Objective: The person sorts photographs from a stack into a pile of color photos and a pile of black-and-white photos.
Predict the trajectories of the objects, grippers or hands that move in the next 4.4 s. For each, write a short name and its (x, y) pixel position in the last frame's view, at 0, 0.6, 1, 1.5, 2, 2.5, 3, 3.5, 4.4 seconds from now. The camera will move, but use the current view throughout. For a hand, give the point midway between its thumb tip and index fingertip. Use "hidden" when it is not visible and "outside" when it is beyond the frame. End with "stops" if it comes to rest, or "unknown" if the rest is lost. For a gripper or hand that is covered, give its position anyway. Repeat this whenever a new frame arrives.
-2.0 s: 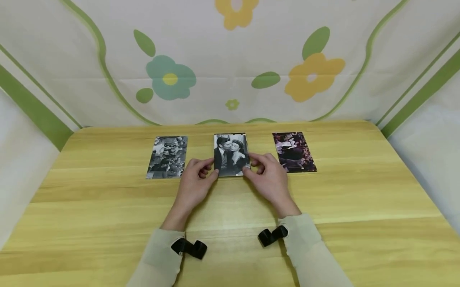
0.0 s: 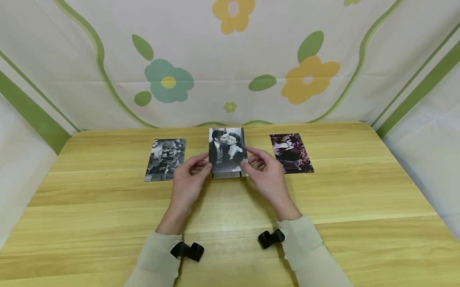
black-and-white photo of a kissing couple: (227, 150) (226, 150) (226, 150) (221, 151) (198, 152) (177, 156) (166, 159) stops
left hand: (209, 160) (209, 160) (209, 161) (203, 160) (179, 160) (158, 162) (145, 167) stops
right hand: (243, 156) (243, 157) (242, 157) (236, 159) (214, 160) (191, 163) (180, 167) (179, 168) (177, 169)

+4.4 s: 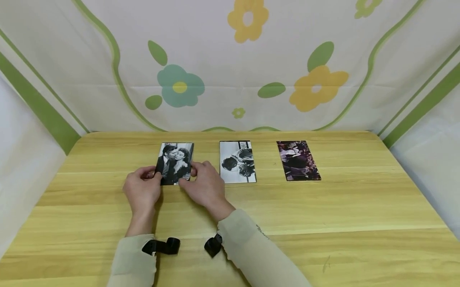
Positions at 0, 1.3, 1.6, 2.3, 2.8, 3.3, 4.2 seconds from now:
left hand: (155, 171) (177, 160) (201, 165) (215, 170) (219, 172) (220, 171) (224, 171)
right hand: (185, 172) (215, 157) (249, 159) (265, 160) (262, 163) (259, 165) (252, 171)

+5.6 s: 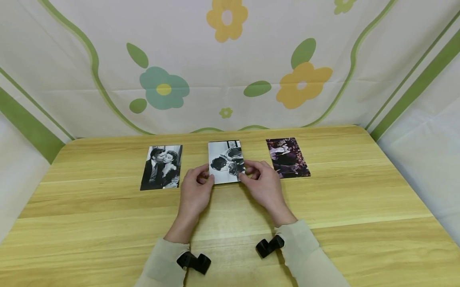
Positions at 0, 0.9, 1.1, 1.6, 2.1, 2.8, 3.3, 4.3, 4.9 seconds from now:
black-and-white photo of people on a bright background: (226, 162) (224, 160) (224, 160) (222, 160) (199, 162) (164, 167) stops
left hand: (210, 171) (206, 170) (206, 170) (205, 170) (180, 171) (142, 174) (139, 177) stops
right hand: (241, 169) (240, 167) (240, 167) (238, 168) (215, 170) (179, 176) (175, 179) stops

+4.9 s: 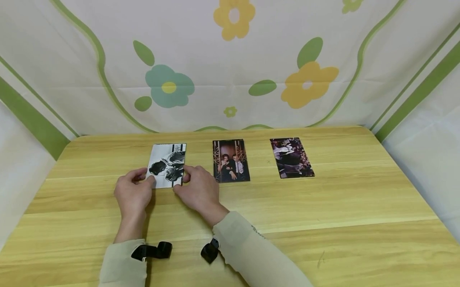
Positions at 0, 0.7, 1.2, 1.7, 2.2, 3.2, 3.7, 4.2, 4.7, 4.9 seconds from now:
left hand: (145, 176) (143, 175) (161, 166) (195, 166) (205, 170) (215, 172) (215, 172) (215, 170) stops
right hand: (178, 177) (179, 177) (202, 167) (256, 157) (252, 162) (244, 167) (244, 168) (244, 167) stops

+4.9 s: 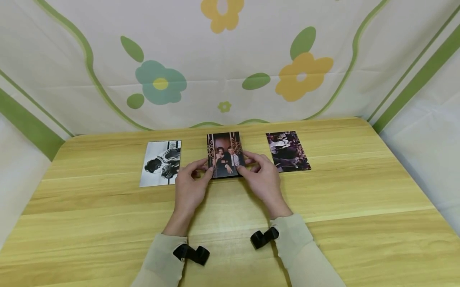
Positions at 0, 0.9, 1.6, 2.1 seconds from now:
right hand: (240, 159) (242, 157) (241, 158) (249, 154)

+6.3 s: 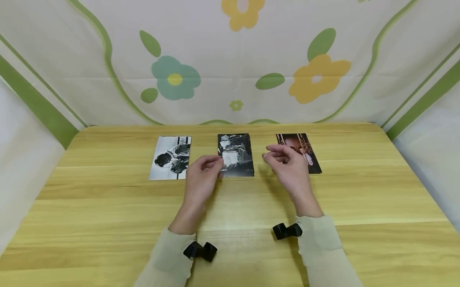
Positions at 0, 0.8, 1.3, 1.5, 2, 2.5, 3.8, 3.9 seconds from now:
right hand: (267, 153) (254, 158) (251, 160) (250, 161) (247, 162) (247, 162) (249, 152) (249, 152)

